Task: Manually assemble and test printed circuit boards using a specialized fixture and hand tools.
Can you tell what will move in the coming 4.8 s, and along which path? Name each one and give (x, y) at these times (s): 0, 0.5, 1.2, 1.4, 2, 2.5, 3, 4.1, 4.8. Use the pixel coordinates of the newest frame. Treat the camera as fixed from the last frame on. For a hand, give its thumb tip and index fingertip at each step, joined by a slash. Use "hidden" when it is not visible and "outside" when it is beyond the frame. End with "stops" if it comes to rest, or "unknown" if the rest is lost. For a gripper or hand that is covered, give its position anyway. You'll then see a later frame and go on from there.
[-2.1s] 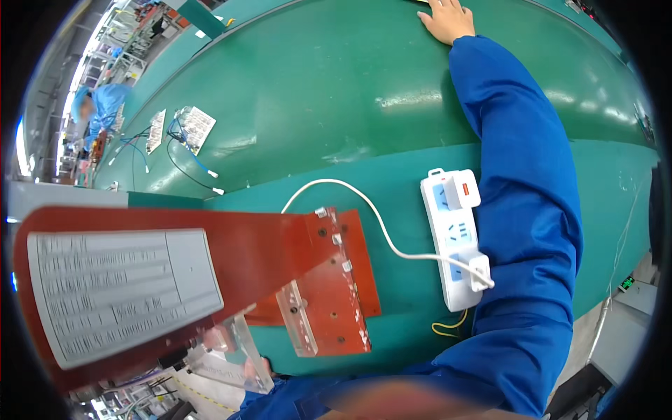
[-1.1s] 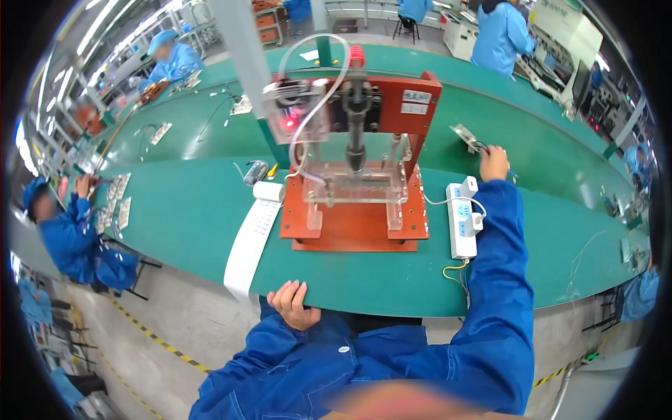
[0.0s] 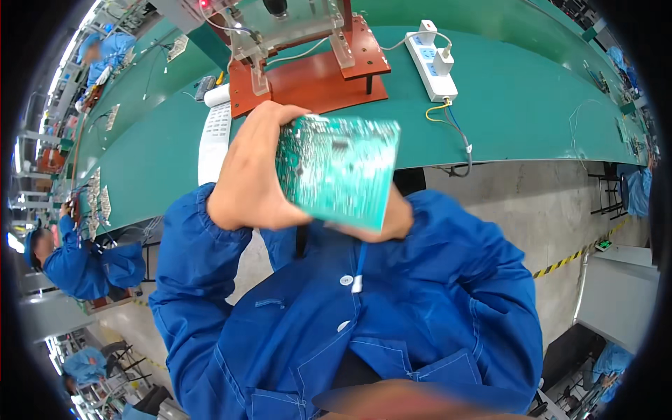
green and white circuit board with wires: (338, 171) (307, 80) (304, 53) (322, 48) (302, 56) stops
white label strip with roll: (214, 136) (214, 136) (214, 136) (214, 136) (214, 136) (214, 136) (226, 144) (219, 130) (217, 144)
left hand: (321, 195)/(307, 116) (253, 140)/(218, 81) unknown
right hand: (331, 206)/(319, 170) (309, 103)/(304, 121) (296, 64)/(284, 87) (317, 59)/(304, 82) (296, 71)/(295, 98) (326, 122)/(324, 97) (250, 162)/(248, 156) (223, 133)/(222, 128) (255, 166)/(253, 163)

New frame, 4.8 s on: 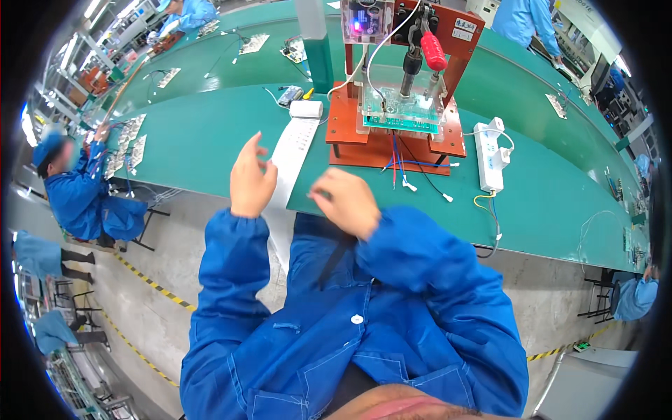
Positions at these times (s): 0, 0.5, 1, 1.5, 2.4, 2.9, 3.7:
green and white circuit board with wires: (401, 111) (401, 111) (401, 111) (397, 114) (388, 217) stops
left hand: (272, 162)/(263, 133) (340, 201)/(346, 183) (336, 200)/(342, 182) (332, 196)/(336, 187) (380, 242)/(388, 189) (379, 248)/(385, 193) (378, 245)/(384, 197)
right hand: (317, 191)/(317, 188) (431, 55)/(442, 15) unknown

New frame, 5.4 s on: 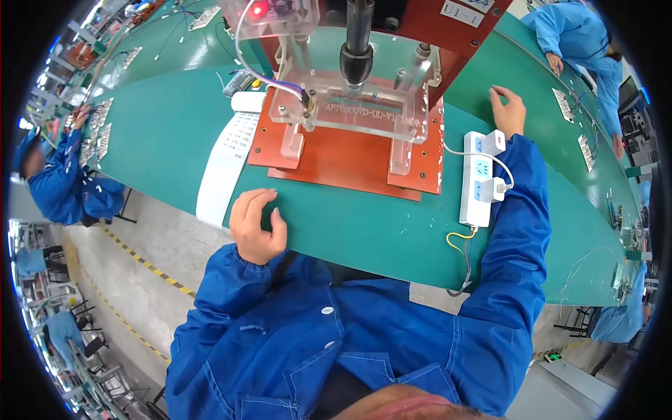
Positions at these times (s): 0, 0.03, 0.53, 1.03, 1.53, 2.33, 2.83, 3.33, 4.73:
left hand: (272, 214)/(272, 197) (273, 212)/(272, 194) (402, 319)/(406, 316) (360, 320)/(358, 314) (382, 300)/(374, 297) (376, 317)/(374, 310) (384, 292)/(383, 287) (381, 305)/(381, 302) (382, 310)/(382, 305)
right hand: (488, 92)/(492, 84) (493, 92)/(496, 87) (517, 125)/(503, 115) (503, 149)/(487, 135) (500, 143)/(487, 129) (500, 148)/(484, 135) (499, 143)/(484, 134) (501, 144)/(485, 136) (506, 146)/(491, 139)

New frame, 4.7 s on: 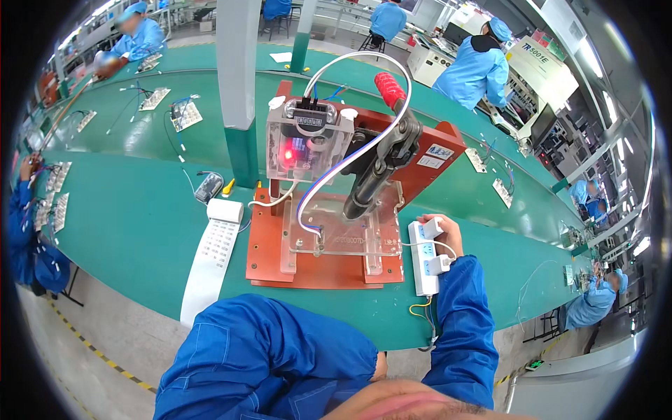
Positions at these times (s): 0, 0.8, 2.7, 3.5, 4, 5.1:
green and white circuit board with wires: (476, 160) (476, 160) (476, 160) (476, 160) (476, 160) (458, 151)
left hand: (352, 383)/(351, 379) (365, 373)/(362, 370) (359, 375)/(359, 373) (355, 375)/(355, 372) (366, 384)/(368, 374) (263, 342)/(271, 330)
right hand: (440, 220)/(426, 218) (440, 220)/(423, 216) (438, 220)/(423, 217) (438, 221)/(423, 217) (434, 202)/(418, 202) (444, 156)/(455, 147)

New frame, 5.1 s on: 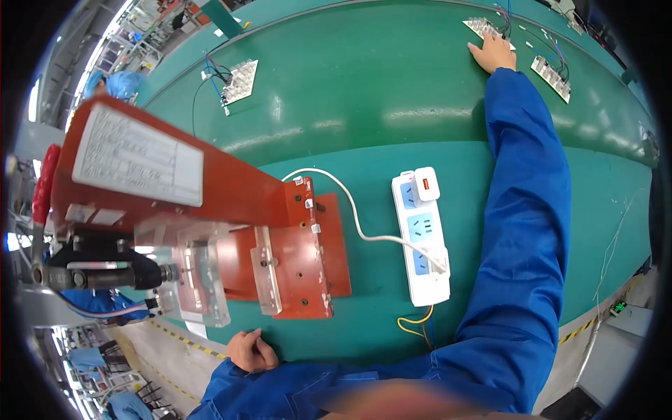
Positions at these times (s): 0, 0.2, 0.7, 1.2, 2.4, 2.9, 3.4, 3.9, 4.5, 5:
green and white circuit board with wires: (487, 33) (457, 42) (448, 88) outside (221, 294) (230, 272) (235, 257) (217, 269) stops
white label strip with roll: (194, 323) (194, 323) (194, 323) (194, 323) (194, 323) (194, 323) (194, 323) (194, 323) (203, 275) (207, 267)
left hand: (256, 338)/(257, 329) (257, 334)/(259, 325) (271, 323)/(272, 318) (257, 406)/outside (139, 328)/(118, 298) unknown
right hand: (480, 45)/(493, 30) (457, 49)/(455, 38) (484, 94)/(475, 75) outside/(369, 419) (230, 258)/(246, 257) (232, 266)/(256, 222) (235, 257)/(259, 222) (371, 384)/(356, 342) (213, 280)/(206, 271) (213, 272)/(210, 271)

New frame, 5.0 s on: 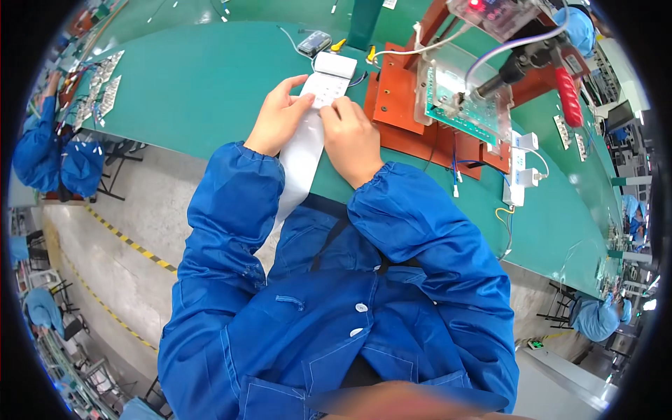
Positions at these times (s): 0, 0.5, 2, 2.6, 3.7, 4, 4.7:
green and white circuit board with wires: (462, 103) (462, 103) (462, 103) (467, 152) (426, 214) stops
white label strip with roll: (313, 115) (305, 129) stops
left hand: (312, 96)/(310, 80) (373, 197)/(379, 188) (384, 205)/(389, 192) (360, 207)/(372, 168) (390, 229)/(415, 182) unknown
right hand: (327, 121)/(327, 118) (551, 116)/(614, 122) (543, 101)/(559, 105) (497, 164)/(508, 145) (453, 213)/(454, 213) stops

